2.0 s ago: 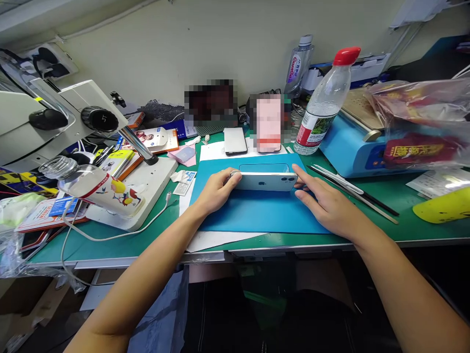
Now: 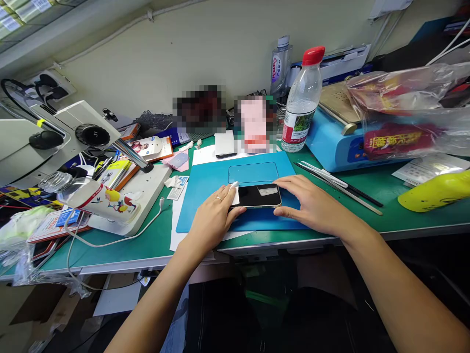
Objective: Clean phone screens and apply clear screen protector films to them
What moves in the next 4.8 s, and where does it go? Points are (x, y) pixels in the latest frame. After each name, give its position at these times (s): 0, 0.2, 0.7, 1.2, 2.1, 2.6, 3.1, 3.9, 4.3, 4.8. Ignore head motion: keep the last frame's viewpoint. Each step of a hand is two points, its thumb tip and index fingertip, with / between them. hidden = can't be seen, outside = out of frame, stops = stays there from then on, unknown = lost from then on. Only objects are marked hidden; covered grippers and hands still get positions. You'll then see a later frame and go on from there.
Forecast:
white cleaning wipe: (234, 193) (235, 193) (244, 198) (273, 194) (219, 202) (244, 194) (273, 198) (229, 205) (266, 199) (225, 209)
left hand: (244, 206)/(239, 186) (244, 206)/(242, 186) (266, 221)/(253, 191) (308, 224)/(279, 187) (235, 219)/(222, 194) (279, 208)/(257, 183) (317, 231)/(292, 193) (249, 228)/(239, 198) (309, 231)/(280, 189) (235, 226)/(237, 209)
right hand: (272, 210)/(269, 186) (272, 208)/(268, 186) (272, 218)/(267, 189) (273, 214)/(270, 172) (273, 216)/(269, 177) (273, 213)/(268, 176) (303, 200)/(271, 176) (295, 197)/(270, 179) (296, 196)/(271, 180) (269, 186)/(266, 161)

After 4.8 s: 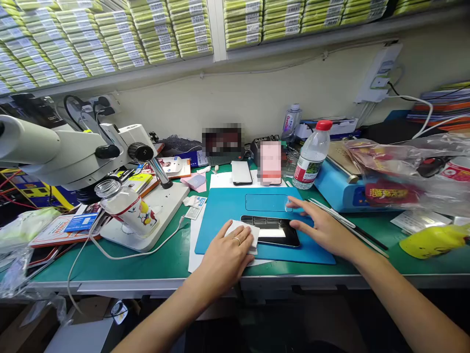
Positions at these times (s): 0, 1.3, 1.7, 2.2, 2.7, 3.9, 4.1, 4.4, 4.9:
clear black-edged screen protector: (268, 203) (266, 201) (266, 201) (265, 201) (267, 199) (272, 211) (272, 220) (270, 223) (268, 227)
left hand: (256, 253)/(257, 237) (227, 218)/(229, 217) (233, 208)/(235, 207) (244, 207)/(243, 193) (245, 204)/(247, 186) (257, 233)/(258, 203) (256, 236)/(256, 208) (255, 239)/(256, 211) (257, 242)/(257, 215)
right hand: (290, 219)/(284, 196) (269, 209)/(265, 187) (270, 208)/(266, 186) (270, 211)/(262, 191) (271, 212)/(265, 187) (282, 231)/(288, 183) (293, 234)/(290, 198) (292, 238)/(288, 204) (292, 243)/(286, 214)

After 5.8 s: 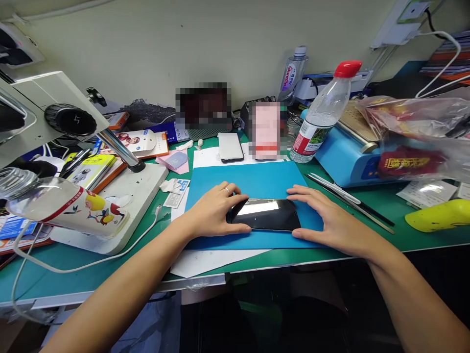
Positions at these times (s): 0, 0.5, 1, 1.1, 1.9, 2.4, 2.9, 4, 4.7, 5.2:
clear black-edged screen protector: (265, 214) (265, 214) (265, 214) (266, 215) (265, 214) (263, 207) stops
white cleaning wipe: hidden hidden hidden hidden hidden hidden (219, 202) (213, 204) (264, 215) (251, 202)
left hand: (253, 232)/(252, 199) (253, 232)/(252, 200) (253, 232)/(252, 200) (253, 233)/(252, 200) (249, 231)/(245, 200) (250, 227)/(247, 200) (238, 227)/(232, 192) (220, 204)/(216, 196) (275, 243)/(272, 218) (269, 234)/(257, 201)
right hand: (292, 231)/(285, 199) (293, 232)/(286, 200) (291, 231)/(285, 199) (291, 230)/(285, 198) (290, 233)/(283, 197) (293, 229)/(282, 195) (290, 221)/(282, 186) (317, 197)/(285, 187) (314, 202)/(283, 191) (307, 203)/(281, 190)

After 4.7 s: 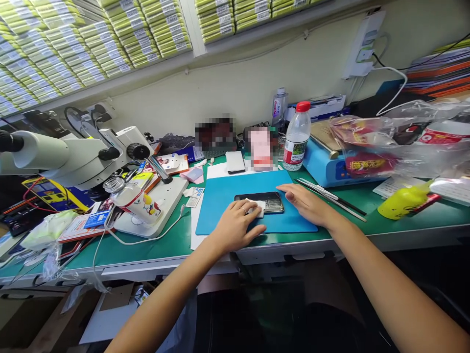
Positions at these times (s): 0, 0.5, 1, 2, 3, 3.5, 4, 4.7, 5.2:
white cleaning wipe: (256, 207) (248, 199) (242, 203) (244, 208) (241, 199) (257, 196) (246, 197) (245, 198) (256, 193)
left hand: (264, 226)/(263, 210) (261, 222)/(253, 200) (256, 227)/(249, 205) (257, 230)/(250, 208) (258, 217)/(247, 197) (261, 209)/(260, 198) (248, 211)/(250, 200) (244, 210)/(249, 200) (257, 203)/(259, 195)
right hand: (286, 194)/(274, 192) (284, 196)/(273, 191) (283, 196)/(271, 192) (289, 194)/(273, 189) (290, 193)/(273, 189) (292, 193)/(273, 189) (292, 194)/(275, 189) (293, 194)/(274, 190) (293, 193)/(277, 181)

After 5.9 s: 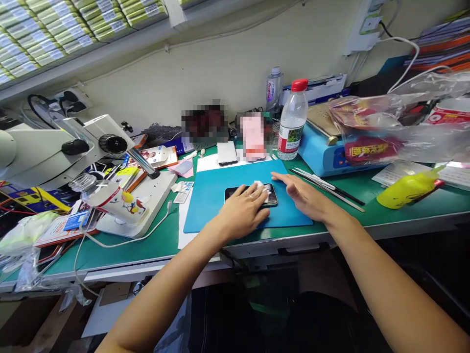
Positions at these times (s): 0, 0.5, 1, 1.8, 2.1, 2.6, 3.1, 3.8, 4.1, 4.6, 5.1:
white cleaning wipe: (261, 189) (242, 192) (266, 197) (269, 195) (263, 198) (240, 190) (242, 193) (222, 193) (220, 189) (217, 196) (216, 194)
left hand: (269, 210)/(270, 192) (245, 212)/(253, 197) (279, 228)/(274, 196) (275, 217)/(276, 194) (268, 216)/(269, 198) (242, 202)/(247, 191) (244, 208)/(250, 195) (223, 201)/(230, 195) (218, 187)/(221, 190) (228, 210)/(226, 184) (220, 192)/(221, 189)
right hand: (288, 186)/(268, 173) (286, 187)/(271, 167) (286, 184)/(269, 170) (282, 186)/(265, 179) (282, 186)/(266, 178) (281, 187)/(265, 179) (280, 187)/(264, 179) (283, 187)/(266, 180) (282, 186)/(266, 180) (256, 188)/(252, 180) (224, 188)/(222, 191)

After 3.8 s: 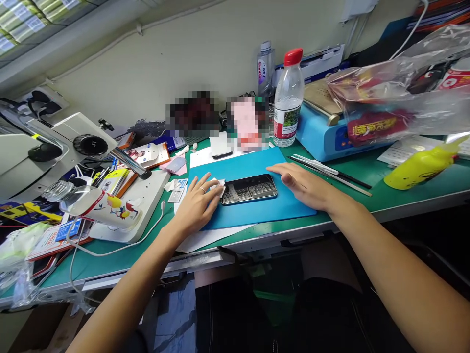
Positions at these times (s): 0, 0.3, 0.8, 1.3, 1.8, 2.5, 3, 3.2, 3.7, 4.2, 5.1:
clear black-edged screen protector: (249, 189) (249, 189) (249, 189) (249, 189) (249, 189) (241, 192) (240, 193) (240, 193) (240, 192) (245, 188) (247, 186)
white cleaning wipe: (217, 187) (214, 184) (212, 191) (211, 190) (211, 192) (212, 190) (211, 191) (212, 191) (211, 191) (210, 191) (207, 190)
left hand: (219, 196)/(226, 189) (213, 181)/(216, 185) (224, 206)/(221, 177) (215, 187)/(216, 184) (225, 205)/(221, 181) (226, 205)/(222, 181) (226, 205)/(222, 181) (226, 205)/(223, 182) (226, 204)/(223, 180) (225, 202)/(222, 181) (223, 198)/(219, 179)
right hand: (282, 176)/(263, 169) (280, 175)/(263, 169) (253, 180)/(248, 171) (218, 182)/(218, 185) (220, 178)/(221, 184) (218, 177)/(221, 183) (218, 177)/(220, 182) (218, 176)/(220, 183) (219, 176)/(219, 181) (217, 171)/(218, 176) (229, 198)/(219, 174)

